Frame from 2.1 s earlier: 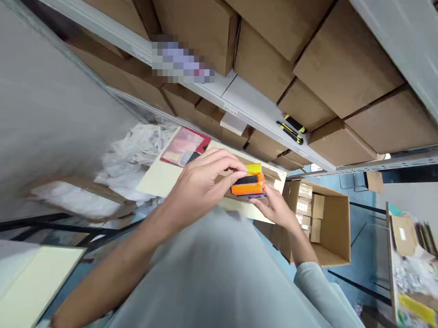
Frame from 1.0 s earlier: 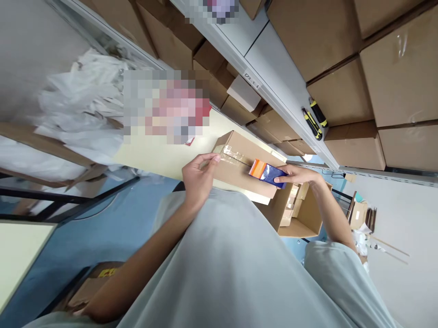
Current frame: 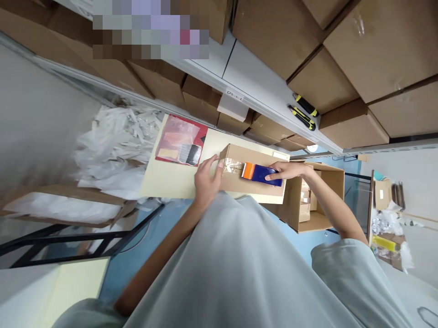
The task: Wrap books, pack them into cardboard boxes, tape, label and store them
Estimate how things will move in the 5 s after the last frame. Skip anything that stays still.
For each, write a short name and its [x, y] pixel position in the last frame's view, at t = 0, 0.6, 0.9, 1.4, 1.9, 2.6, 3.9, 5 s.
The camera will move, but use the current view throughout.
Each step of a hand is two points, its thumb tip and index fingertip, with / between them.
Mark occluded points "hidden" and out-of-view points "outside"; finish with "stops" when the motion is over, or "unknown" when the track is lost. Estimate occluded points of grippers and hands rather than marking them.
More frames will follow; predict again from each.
orange and blue tape dispenser: [262, 174] [272, 177] [290, 181] [294, 183] [292, 184] [292, 184] [290, 185] [252, 184]
small cardboard box with white sticker: [250, 170] [262, 174] [293, 178] [293, 180] [294, 178] [290, 177] [290, 178] [242, 179]
left hand: [220, 163]/[217, 154] [248, 185]/[235, 158] [262, 194]/[256, 160] [277, 189]/[293, 164] [280, 179]/[285, 151] [281, 170]/[269, 157] [268, 188]/[288, 165] [214, 200]/[231, 163]
right hand: [265, 183]/[272, 181] [280, 188]/[286, 189] [297, 188]/[301, 190] [301, 191]/[305, 192] [299, 189]/[304, 194] [299, 188]/[306, 191] [296, 191]/[301, 195] [256, 194]/[264, 195]

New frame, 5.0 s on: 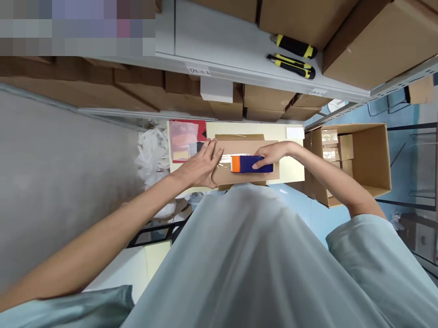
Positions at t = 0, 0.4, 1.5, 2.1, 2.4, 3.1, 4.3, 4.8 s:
orange and blue tape dispenser: [251, 164] [293, 159] [292, 155] [240, 59] [215, 33] [225, 35] stops
small cardboard box with white sticker: [241, 161] [236, 160] [239, 158] [238, 164] [238, 164] [240, 158] [244, 153] [242, 152]
left hand: [219, 187]/[225, 148] [214, 185]/[216, 149] [211, 179]/[215, 146] [248, 116]/[243, 71] [239, 99]/[229, 51] [224, 160]/[209, 158] [214, 174]/[217, 171] [198, 139]/[205, 139]
right hand: [250, 174]/[263, 174] [293, 165]/[305, 168] [291, 164]/[291, 163] [250, 81]/[251, 70] [227, 47]/[227, 40] [258, 158]/[273, 152] [273, 169]/[271, 171] [284, 142]/[273, 145]

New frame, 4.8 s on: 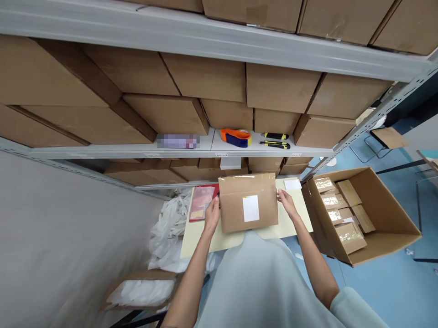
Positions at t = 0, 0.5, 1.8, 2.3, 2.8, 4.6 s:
plastic-wrapped red books: [203, 202] [203, 202] [202, 203] [205, 203] [194, 205] hidden
left hand: [217, 196]/[222, 196] [214, 209]/[220, 210] [184, 210]/[185, 206] [197, 203]/[194, 202] [194, 202]/[190, 202] [240, 220]/[238, 212]
right hand: [278, 189]/[273, 193] [281, 198]/[277, 201] [184, 223]/[198, 210] [202, 209]/[207, 203] [190, 208]/[201, 203] unknown

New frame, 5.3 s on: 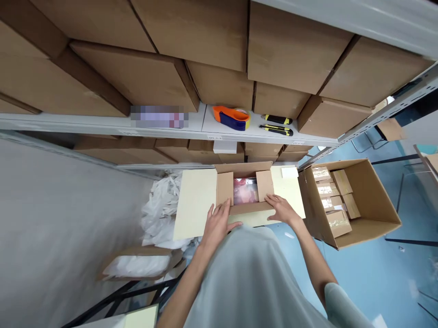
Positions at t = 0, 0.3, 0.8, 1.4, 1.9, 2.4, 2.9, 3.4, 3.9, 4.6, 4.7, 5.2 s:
orange and blue tape dispenser: [231, 118] [231, 118] [231, 118] [231, 118] [226, 114] [216, 154] [218, 184] [213, 204] [249, 210] [248, 179] [249, 180] [245, 177]
left hand: [239, 215]/[229, 196] [239, 193]/[224, 177] [234, 196]/[235, 185] [232, 189]/[235, 178] [220, 140]/[221, 119] [203, 177]/[206, 174] [163, 195]/[170, 175] [186, 201]/[194, 202] [188, 197]/[190, 199] [204, 188]/[205, 192] [206, 187]/[207, 192] [201, 186]/[205, 191]
right hand: [266, 219]/[263, 198] [265, 194]/[271, 177] [263, 192]/[264, 178] [256, 178]/[255, 165] [232, 124]/[232, 115] [206, 173]/[210, 162] [204, 206]/[208, 195] [224, 219]/[226, 214] [246, 220]/[256, 218] [246, 184]/[262, 183] [247, 186]/[261, 185] [242, 182]/[256, 181]

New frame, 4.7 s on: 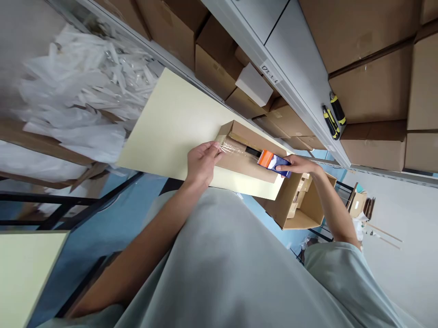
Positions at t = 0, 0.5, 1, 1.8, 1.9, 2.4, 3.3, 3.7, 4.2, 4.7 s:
orange and blue tape dispenser: [274, 163] [276, 159] [264, 161] [262, 162] [263, 163] [301, 181] [295, 167] [291, 159] [307, 62] [305, 73]
left hand: [222, 140]/[218, 145] [218, 136]/[215, 143] [210, 136]/[208, 142] [243, 175]/[237, 137] [241, 178]/[240, 140] [247, 178]/[233, 139] [242, 176]/[232, 139] [271, 189]/[288, 157] [303, 138]/[319, 90] [234, 146]/[219, 128]
right hand: [275, 171]/[280, 174] [278, 167]/[283, 170] [263, 166]/[270, 169] [260, 168]/[270, 172] [261, 170]/[269, 173] [302, 185]/[304, 188] unknown

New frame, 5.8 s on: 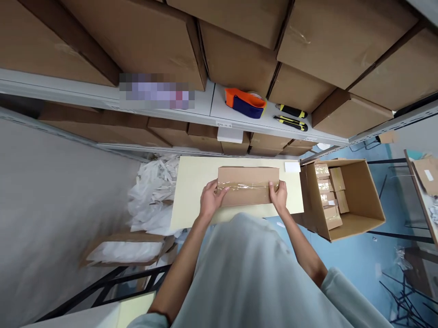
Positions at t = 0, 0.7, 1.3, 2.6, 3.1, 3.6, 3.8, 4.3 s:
small cardboard box with white sticker: [248, 186] [240, 186] [236, 182] [239, 182] stops
left hand: [227, 187]/[224, 180] [215, 206]/[213, 198] [251, 187]/[247, 176] [282, 167]/[279, 166] [280, 164]/[279, 165] [281, 165]/[280, 163] [279, 166]/[277, 164] [282, 165]/[282, 166]
right hand: [272, 181]/[274, 181] [263, 205]/[262, 202] [294, 187]/[291, 183] [294, 169]/[293, 167] stops

